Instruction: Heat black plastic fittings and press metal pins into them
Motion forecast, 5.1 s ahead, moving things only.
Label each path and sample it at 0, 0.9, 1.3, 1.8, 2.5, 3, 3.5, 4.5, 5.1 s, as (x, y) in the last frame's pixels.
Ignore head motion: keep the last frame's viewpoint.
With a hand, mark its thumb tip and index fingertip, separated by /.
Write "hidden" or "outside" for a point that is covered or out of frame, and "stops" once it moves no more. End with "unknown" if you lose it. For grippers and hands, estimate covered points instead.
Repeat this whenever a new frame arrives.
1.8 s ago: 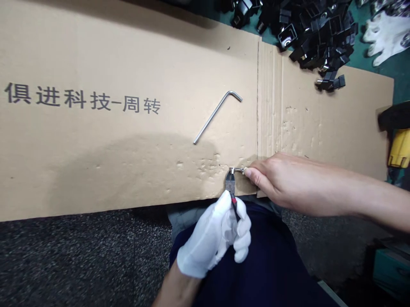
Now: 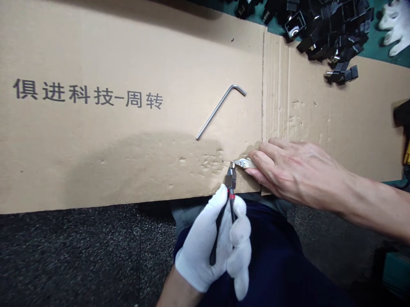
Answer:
cream-handled nippers: (249, 164) (253, 174) (251, 167) stops
left hand: (227, 191)/(241, 206) (228, 188)/(252, 209) (231, 188)/(251, 212) (229, 189)/(251, 214) (231, 187)/(252, 214) (228, 189)/(248, 215) (232, 188)/(250, 214) (229, 187)/(249, 214) (226, 191)/(243, 214)
right hand: (249, 172)/(259, 170) (256, 174)/(277, 194) (250, 166)/(270, 189) (248, 165)/(267, 190) (246, 166)/(268, 187) (247, 168)/(269, 187) (248, 166)/(268, 189) (247, 166)/(268, 186) (248, 165)/(259, 189)

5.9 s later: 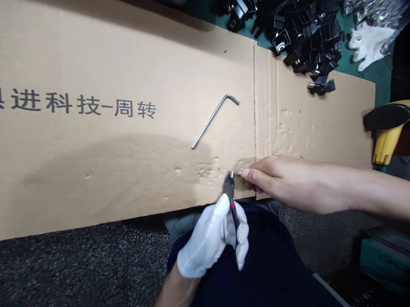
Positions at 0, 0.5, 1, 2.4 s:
left hand: (224, 195)/(245, 221) (222, 198)/(237, 222) (223, 200)/(231, 223) (221, 202)/(224, 230)
right hand: (242, 174)/(264, 194) (240, 174)/(262, 193) (239, 173)/(254, 195) (236, 173)/(257, 188)

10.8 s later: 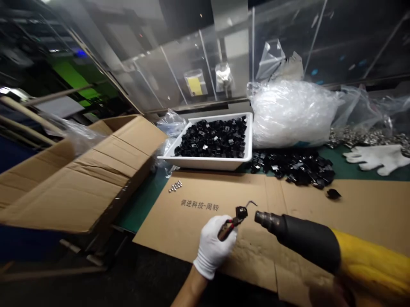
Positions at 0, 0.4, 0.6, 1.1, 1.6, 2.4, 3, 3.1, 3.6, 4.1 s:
black plastic fitting with pin: (241, 212) (245, 217) (247, 218) (245, 218) (245, 221) (247, 222) stops
yellow heat gun: (352, 254) (357, 262) (360, 263) (360, 259) stops
right hand: (303, 244)/(291, 231) (361, 296)/(332, 284) (363, 295)/(332, 283) (364, 294)/(335, 285) (362, 293)/(333, 284) (366, 297)/(335, 286) (365, 296)/(335, 283) (364, 295)/(334, 282) (365, 298)/(335, 285) (365, 296)/(335, 287)

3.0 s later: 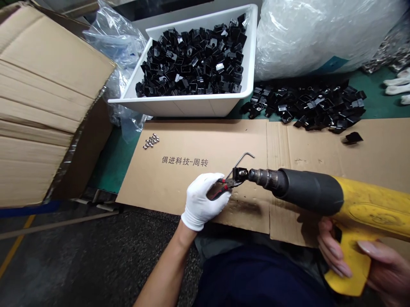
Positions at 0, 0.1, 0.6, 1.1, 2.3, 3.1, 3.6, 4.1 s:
red-and-black cutting pliers: (222, 187) (221, 187) (221, 187) (221, 187) (220, 192) (214, 205) (213, 207) (207, 203)
black plastic fitting with pin: (240, 174) (240, 174) (240, 173) (239, 174) (239, 180) (235, 192) (234, 195) (229, 193)
left hand: (226, 190)/(224, 178) (226, 190)/(224, 178) (225, 190)/(224, 178) (226, 190)/(224, 178) (223, 198)/(226, 187) (224, 215)/(220, 214) (223, 217)/(216, 220) (219, 213)/(208, 217)

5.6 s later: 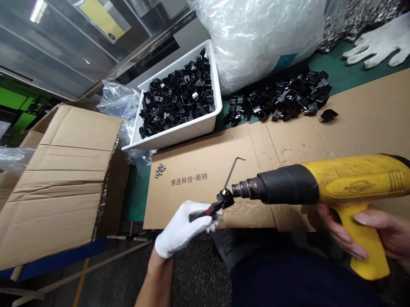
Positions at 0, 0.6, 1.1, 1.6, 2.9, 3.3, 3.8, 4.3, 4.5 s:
red-and-black cutting pliers: (206, 212) (217, 218) (216, 214) (215, 214) (220, 199) stops
black plastic fitting with pin: (225, 198) (229, 204) (226, 203) (225, 203) (229, 182) stops
left hand: (213, 220)/(217, 225) (214, 223)/(231, 234) (210, 219)/(230, 232) (209, 218)/(228, 231) (225, 204)/(218, 193) stops

